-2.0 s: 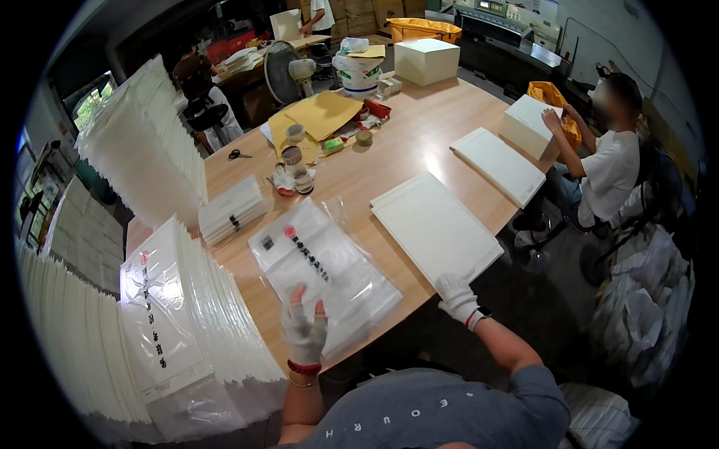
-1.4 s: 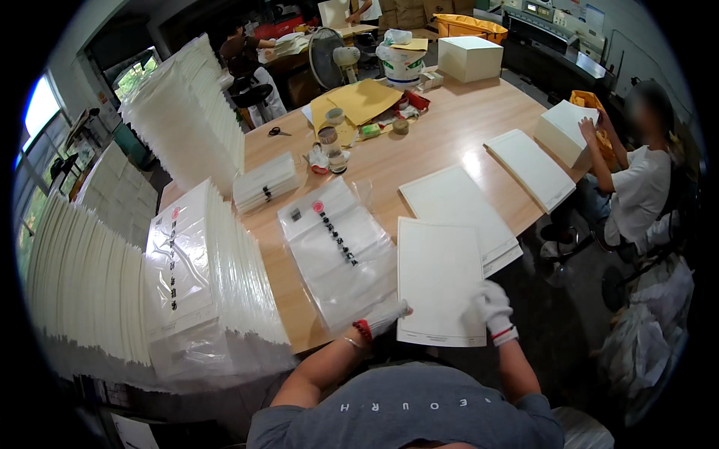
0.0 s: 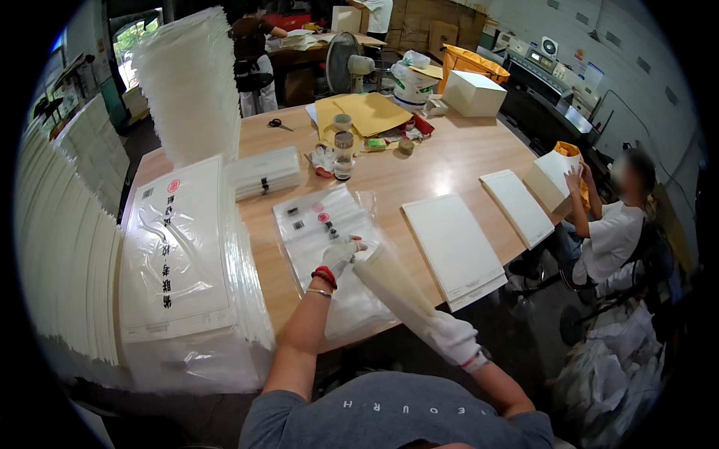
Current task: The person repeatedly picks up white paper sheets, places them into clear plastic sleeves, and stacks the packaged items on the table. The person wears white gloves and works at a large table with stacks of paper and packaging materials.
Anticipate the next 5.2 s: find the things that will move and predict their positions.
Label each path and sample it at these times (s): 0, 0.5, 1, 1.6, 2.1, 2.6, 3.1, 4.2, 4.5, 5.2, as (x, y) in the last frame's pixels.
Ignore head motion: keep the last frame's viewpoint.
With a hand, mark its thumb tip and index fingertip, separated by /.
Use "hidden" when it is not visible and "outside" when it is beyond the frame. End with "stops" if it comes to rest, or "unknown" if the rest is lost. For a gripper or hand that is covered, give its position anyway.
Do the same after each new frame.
white paper sheet: (399, 292) (365, 294) (366, 309) (360, 289) (210, 221) (165, 247) stops
clear printed plastic sleeve: (331, 258) (344, 257) (358, 288) (363, 297) (213, 240) (165, 257) stops
white paper sheet: (453, 247) (453, 247) (453, 247) (453, 247) (453, 247) (453, 247) (453, 247) (453, 247) (453, 242) (435, 300)
clear printed plastic sleeve: hidden (307, 226) (307, 226) (307, 226) (307, 226) (307, 226) (345, 260) stops
left hand: (366, 250)/(364, 243) (372, 295)/(374, 283) (329, 332)/(325, 327) (336, 367)/(339, 365) (187, 391)/(181, 376) (273, 381)/(275, 377) (375, 335)/(375, 327) (355, 283)/(356, 266) (378, 317)/(377, 302) (419, 340)/(410, 322)
right hand: (432, 329)/(433, 322) (398, 267)/(405, 251) (416, 319)/(412, 292) (434, 345)/(431, 330) (309, 311)/(293, 315) (351, 350)/(342, 349) (416, 342)/(411, 342) (387, 322)/(382, 312) (451, 290)/(456, 276) (469, 310)/(452, 312)

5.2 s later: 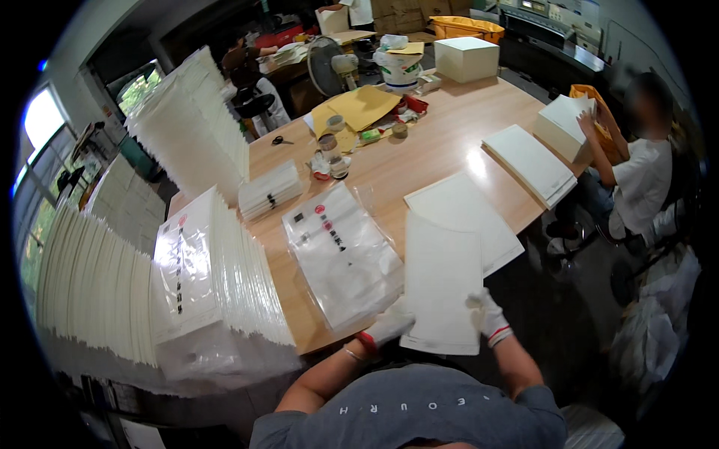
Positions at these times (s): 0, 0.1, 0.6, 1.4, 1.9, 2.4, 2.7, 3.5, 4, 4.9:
white paper sheet: (443, 283) (441, 277) (398, 286) (376, 293) (377, 301) (374, 297) (366, 285) (177, 267) (183, 269) (183, 269)
clear printed plastic sleeve: (342, 254) (342, 254) (335, 254) (366, 270) (365, 266) (376, 299) (370, 291) (180, 276) stops
clear printed plastic sleeve: hidden hidden hidden (309, 229) (309, 229) (309, 229) (309, 229) (309, 229) (338, 252) (340, 251)
left hand: (420, 326)/(415, 308) (435, 333)/(420, 298) (345, 268)/(339, 261) (336, 290)/(328, 283) (345, 318)/(338, 316) (366, 368)/(362, 366) (352, 356)/(351, 357) (180, 366)/(179, 360) (375, 306)/(373, 299) (330, 254)/(328, 256)
right hand: (481, 291)/(464, 293) (460, 298)/(443, 294) (441, 319)/(434, 309) (402, 263)/(403, 253) (426, 299)/(416, 275) (432, 349)/(424, 328) (443, 334)/(439, 320) (258, 349)/(253, 345) (422, 322)/(420, 319) (365, 273)/(369, 264)

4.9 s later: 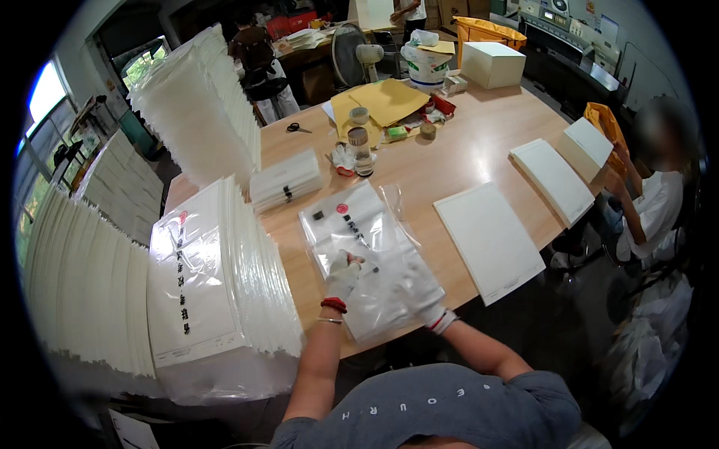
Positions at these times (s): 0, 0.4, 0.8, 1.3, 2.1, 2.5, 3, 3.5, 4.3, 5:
white paper sheet: (489, 239) (489, 239) (488, 236) (476, 295) (438, 306) (407, 298) (407, 307) (406, 309) (369, 272) (193, 267)
clear printed plastic sleeve: (368, 258) (370, 259) (371, 260) (371, 260) (364, 258) (371, 252) (377, 242) (403, 297) (373, 281) (193, 275)
left hand: (356, 260)/(353, 262) (381, 263)/(376, 246) (440, 314)/(441, 310) (460, 336)/(445, 305) (419, 258)/(416, 250) (406, 289)/(409, 272) (358, 279)/(350, 264) (380, 357)/(374, 351) (363, 369)/(364, 371) (251, 385)/(251, 377)
right hand: (399, 285)/(403, 276) (405, 311)/(394, 300) (490, 292)/(492, 285) (489, 301)/(481, 301) (453, 324)/(457, 314) (430, 270)/(439, 248) (429, 249)/(436, 240) (461, 330)/(458, 311) (424, 319)/(410, 311) (330, 355)/(321, 355)

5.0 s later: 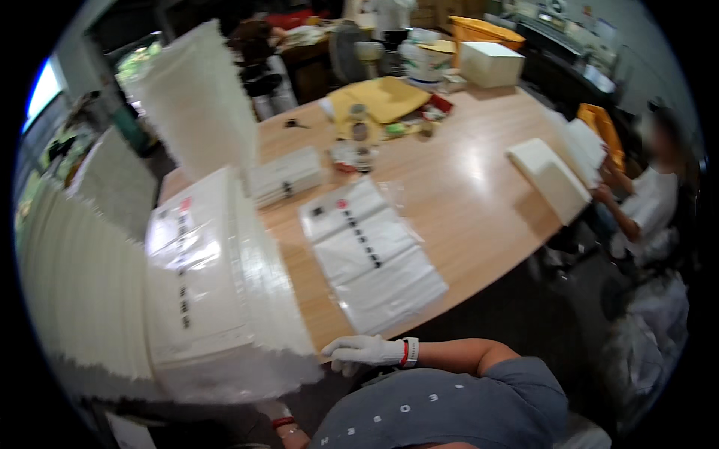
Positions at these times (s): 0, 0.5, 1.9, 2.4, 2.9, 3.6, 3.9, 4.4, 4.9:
stack of white paper: (548, 180) (548, 180) (487, 228) stops
white paper sheet: hidden (552, 160) (485, 222) (481, 221) (481, 221) (481, 221) (486, 221) (489, 220) (477, 285)
left hand: (254, 387)/(253, 379) (370, 341)/(371, 340) (396, 318)/(396, 313) (395, 306)/(393, 307) (363, 274)/(362, 277) (383, 270)/(374, 252) (421, 313)/(421, 300) (473, 303)/(477, 303) (469, 337)/(459, 314)
right hand: (337, 353)/(327, 353) (538, 196)/(533, 196) (511, 208)/(518, 214) (477, 273)/(479, 261) (403, 284)/(408, 280) (446, 294)/(442, 282) (478, 273)/(484, 258) (488, 257)/(489, 255) (494, 308)/(476, 303)

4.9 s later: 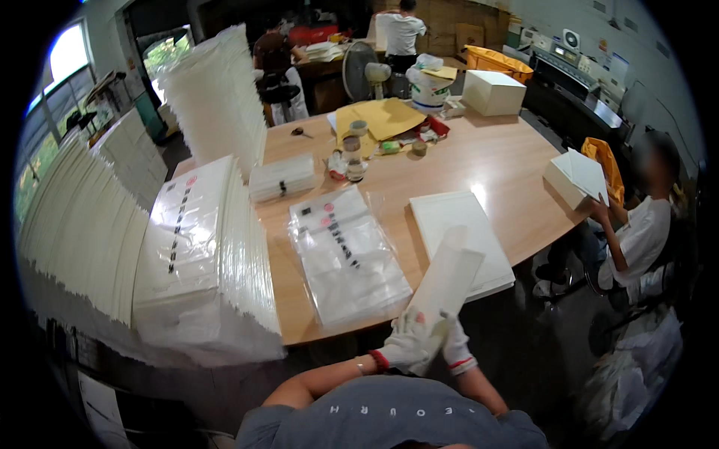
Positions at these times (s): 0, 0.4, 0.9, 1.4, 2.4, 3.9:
white paper sheet: (442, 294) (409, 295) (363, 300) (363, 309) (329, 271) (184, 231)
clear printed plastic sleeve: (348, 256) (339, 253) (346, 253) (357, 273) (334, 278) (183, 238)
clear printed plastic sleeve: hidden hidden hidden (313, 214) (313, 214) (344, 247)
left hand: (426, 342)/(418, 317) (360, 265)/(347, 249) (364, 301)/(371, 287) (323, 310)/(315, 298) (305, 345)/(306, 347) (353, 287)/(351, 288)
right hand: (453, 316)/(439, 312) (435, 331)/(431, 321) (389, 271)/(396, 256) (404, 310)/(404, 281) (376, 316)/(366, 309) (362, 284)/(359, 285)

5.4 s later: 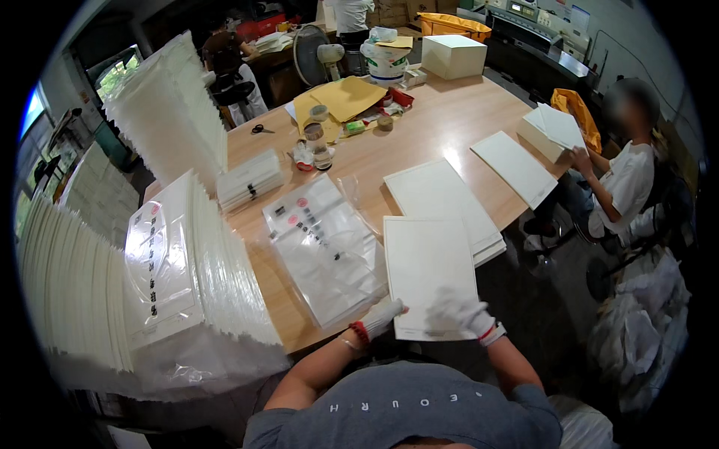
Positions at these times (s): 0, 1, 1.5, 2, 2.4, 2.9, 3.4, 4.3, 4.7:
white paper sheet: (431, 277) (366, 287) (364, 304) (356, 294) (349, 292) (163, 261) stops
clear printed plastic sleeve: (325, 247) (327, 247) (337, 253) (356, 296) (352, 300) (165, 273) stops
clear printed plastic sleeve: hidden hidden (297, 222) (297, 222) (297, 222) (297, 222) (328, 248) stops
left hand: (408, 305)/(410, 294) (373, 274)/(369, 259) (315, 296)/(307, 288) (339, 362)/(337, 362) (346, 351)/(344, 349) (133, 354)/(127, 349) (359, 313)/(357, 303) (332, 272)/(332, 275) (322, 235)/(323, 232)
right hand: (442, 311)/(439, 302) (387, 271)/(395, 254) (386, 273)/(381, 262) (417, 340)/(409, 324) (405, 325)/(398, 320) (212, 353)/(210, 358) (388, 323)/(384, 322) (344, 271)/(343, 275) (351, 280)/(346, 269)

